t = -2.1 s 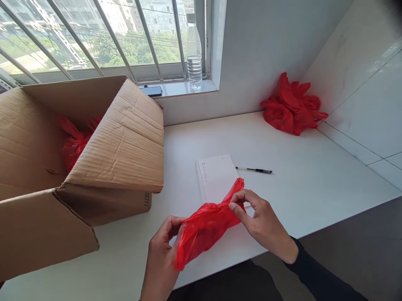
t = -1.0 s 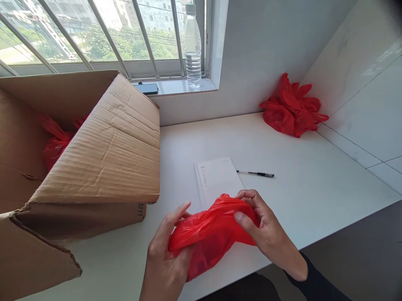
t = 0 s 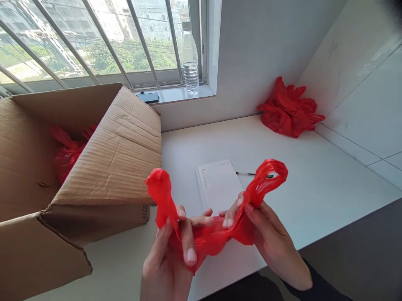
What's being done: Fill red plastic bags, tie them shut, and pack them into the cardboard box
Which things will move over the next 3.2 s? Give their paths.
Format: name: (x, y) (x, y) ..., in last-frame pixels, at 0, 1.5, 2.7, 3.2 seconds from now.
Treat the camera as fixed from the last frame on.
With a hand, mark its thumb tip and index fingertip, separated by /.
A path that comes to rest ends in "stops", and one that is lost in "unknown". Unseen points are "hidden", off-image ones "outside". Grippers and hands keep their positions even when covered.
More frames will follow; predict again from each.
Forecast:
red plastic bag: (215, 234) (205, 241) (206, 213) (200, 219)
left hand: (172, 215)/(185, 218) (205, 225)/(203, 219) unknown
right hand: (249, 203)/(236, 210) (218, 227)/(206, 215) (212, 190)/(208, 194) (222, 191)/(221, 194)

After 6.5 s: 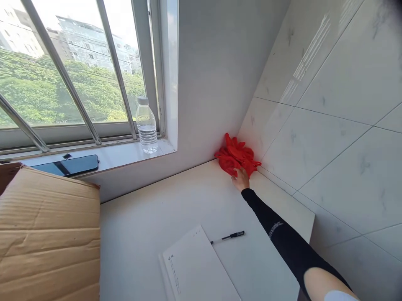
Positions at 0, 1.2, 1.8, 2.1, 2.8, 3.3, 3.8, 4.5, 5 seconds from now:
red plastic bag: (230, 165) (224, 275) outside outside outside outside outside outside outside
right hand: (230, 173)/(233, 169) (238, 249)/(234, 250) (228, 298)/outside outside (251, 300)/(249, 291) outside outside outside outside

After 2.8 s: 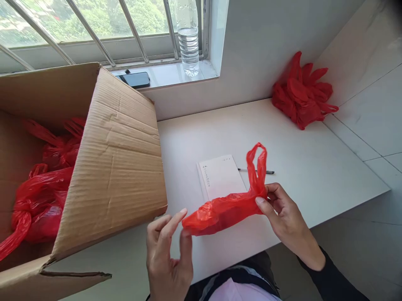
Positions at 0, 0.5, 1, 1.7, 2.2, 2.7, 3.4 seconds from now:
red plastic bag: (223, 212) (221, 221) (216, 230) (220, 244) (213, 230) (204, 228) (208, 231)
left hand: (185, 229)/(186, 212) (191, 237)/(195, 225) (197, 231)/(188, 220) (202, 240)/(198, 235) (203, 236)/(204, 248) (198, 228)/(167, 205) (203, 234)/(173, 206)
right hand: (258, 197)/(257, 193) (231, 228)/(221, 224) (231, 228)/(223, 214) (242, 232)/(234, 232) (209, 218)/(210, 225) (212, 224)/(210, 226) (222, 226)/(215, 223)

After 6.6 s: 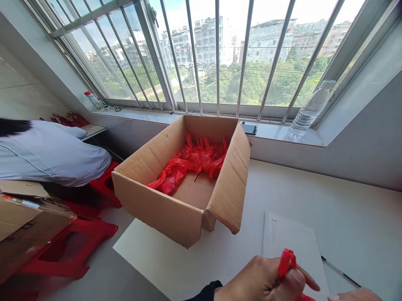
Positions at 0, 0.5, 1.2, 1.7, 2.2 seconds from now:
red plastic bag: (295, 284) (280, 296) (290, 296) (285, 298) (287, 300)
left hand: (307, 271)/(321, 290) outside (256, 271)/(269, 255) outside/(295, 289) outside/(290, 282)

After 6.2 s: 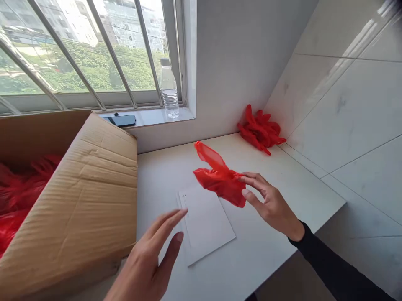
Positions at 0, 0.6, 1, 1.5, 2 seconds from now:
red plastic bag: (225, 183) (207, 274) (205, 291) (208, 292) (206, 296)
left hand: (185, 238)/(185, 215) (193, 277)/(197, 270) outside/(194, 297) (191, 300)/outside outside
right hand: (245, 192)/(238, 180) (214, 271)/(210, 260) (218, 281)/(212, 285) (226, 274)/(223, 281) (221, 278)/(220, 279)

